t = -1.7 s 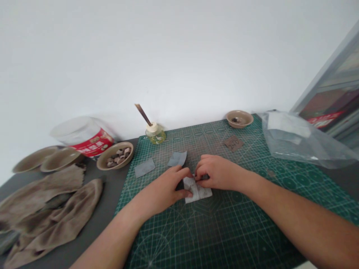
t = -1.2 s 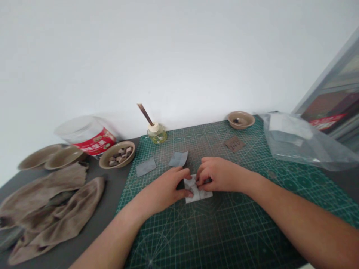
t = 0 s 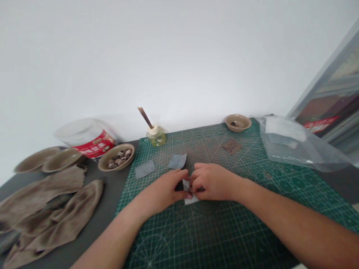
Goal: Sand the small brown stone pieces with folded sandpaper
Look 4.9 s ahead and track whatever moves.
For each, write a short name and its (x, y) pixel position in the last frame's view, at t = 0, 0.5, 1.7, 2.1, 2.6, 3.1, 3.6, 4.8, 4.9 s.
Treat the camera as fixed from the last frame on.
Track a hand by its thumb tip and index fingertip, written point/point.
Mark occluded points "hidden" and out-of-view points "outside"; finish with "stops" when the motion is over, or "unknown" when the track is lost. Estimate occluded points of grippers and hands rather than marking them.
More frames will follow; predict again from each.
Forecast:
light gray creased sandpaper: (190, 194) (197, 192) (192, 195) (191, 193) (197, 192) (199, 192) (200, 193) (196, 163) (195, 162)
small brown stone piece: (196, 185) (199, 186) hidden hidden (196, 183) (189, 172) (180, 163) stops
left hand: (190, 197)/(188, 189) (191, 196)/(188, 188) (191, 197)/(188, 189) (191, 197)/(188, 189) (191, 197)/(188, 188) (186, 176)/(189, 175) (182, 166)/(180, 163) (178, 164)/(181, 160) (178, 165)/(181, 161)
right hand: (197, 195)/(199, 194) (203, 194)/(203, 194) (196, 194)/(196, 193) (197, 194)/(198, 193) (197, 192)/(199, 189) (192, 185)/(191, 166) (200, 190)/(190, 178) (199, 168)/(202, 168) (198, 168)/(201, 167)

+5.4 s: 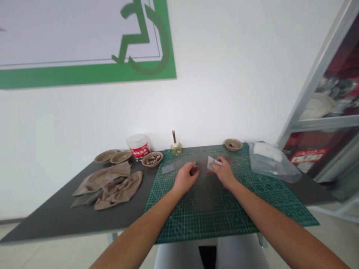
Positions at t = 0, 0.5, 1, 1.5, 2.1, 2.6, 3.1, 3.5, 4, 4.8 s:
light gray creased sandpaper: (213, 163) (212, 160) (211, 163) (209, 164) (214, 164) (204, 176) (205, 173) (208, 170) (205, 176) (206, 176)
small brown stone piece: (197, 167) (204, 171) (202, 172) (202, 172) (201, 173) (200, 172) (199, 172) (199, 173) stops
left hand: (198, 172)/(198, 172) (204, 174)/(204, 173) (202, 175)/(203, 173) (202, 178)/(204, 176) (202, 177)/(203, 176) (199, 178)/(200, 179) (199, 175)/(199, 175) (199, 177)/(200, 176) (199, 179)/(200, 179) (200, 179)/(201, 181)
right hand: (212, 164)/(215, 165) (210, 165)/(210, 164) (209, 169)/(209, 162) (206, 170)/(208, 163) (210, 168)/(210, 165) (204, 181)/(197, 171) (206, 180)/(200, 172) (204, 175)/(205, 174) (203, 174)/(202, 175) (203, 174)/(203, 178)

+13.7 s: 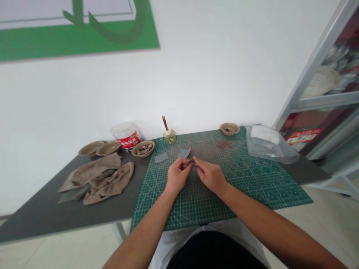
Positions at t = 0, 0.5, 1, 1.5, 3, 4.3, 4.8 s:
light gray creased sandpaper: (195, 162) (196, 161) (195, 163) (193, 159) (201, 161) (200, 168) (198, 179)
small brown stone piece: (191, 161) (191, 159) (189, 159) (189, 160) (191, 162) (186, 161) (196, 169)
left hand: (193, 165)/(192, 165) (192, 163)/(189, 163) (190, 162)/(188, 163) (191, 164)/(190, 162) (192, 166)/(193, 160) (187, 163)/(187, 156) (193, 175)/(198, 169)
right hand: (199, 169)/(192, 158) (200, 167)/(194, 157) (199, 168)/(193, 159) (201, 168)/(192, 159) (199, 163)/(199, 157) (198, 168)/(200, 155) (199, 173)/(196, 163)

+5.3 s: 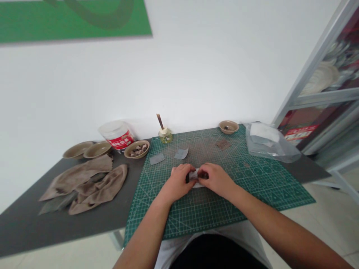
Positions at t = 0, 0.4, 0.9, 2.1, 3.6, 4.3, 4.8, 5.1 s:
light gray creased sandpaper: (196, 179) (195, 178) (194, 179) (195, 179) (194, 178) (197, 178) (198, 177) (192, 164)
small brown stone piece: (199, 175) (196, 177) (196, 178) (194, 179) (198, 179) (201, 175) (208, 165) (216, 159)
left hand: (195, 181)/(196, 174) (189, 178)/(197, 171) (189, 180)/(195, 174) (189, 181)/(194, 174) (189, 181)/(194, 174) (192, 179)/(196, 176) (191, 177)/(194, 171) (188, 169)/(189, 166)
right hand: (199, 180)/(199, 178) (197, 178)/(197, 178) (197, 180)/(198, 183) (197, 184)/(198, 186) (199, 183)/(200, 184) (203, 178)/(203, 178) (210, 167)/(211, 166) (218, 161)/(218, 160)

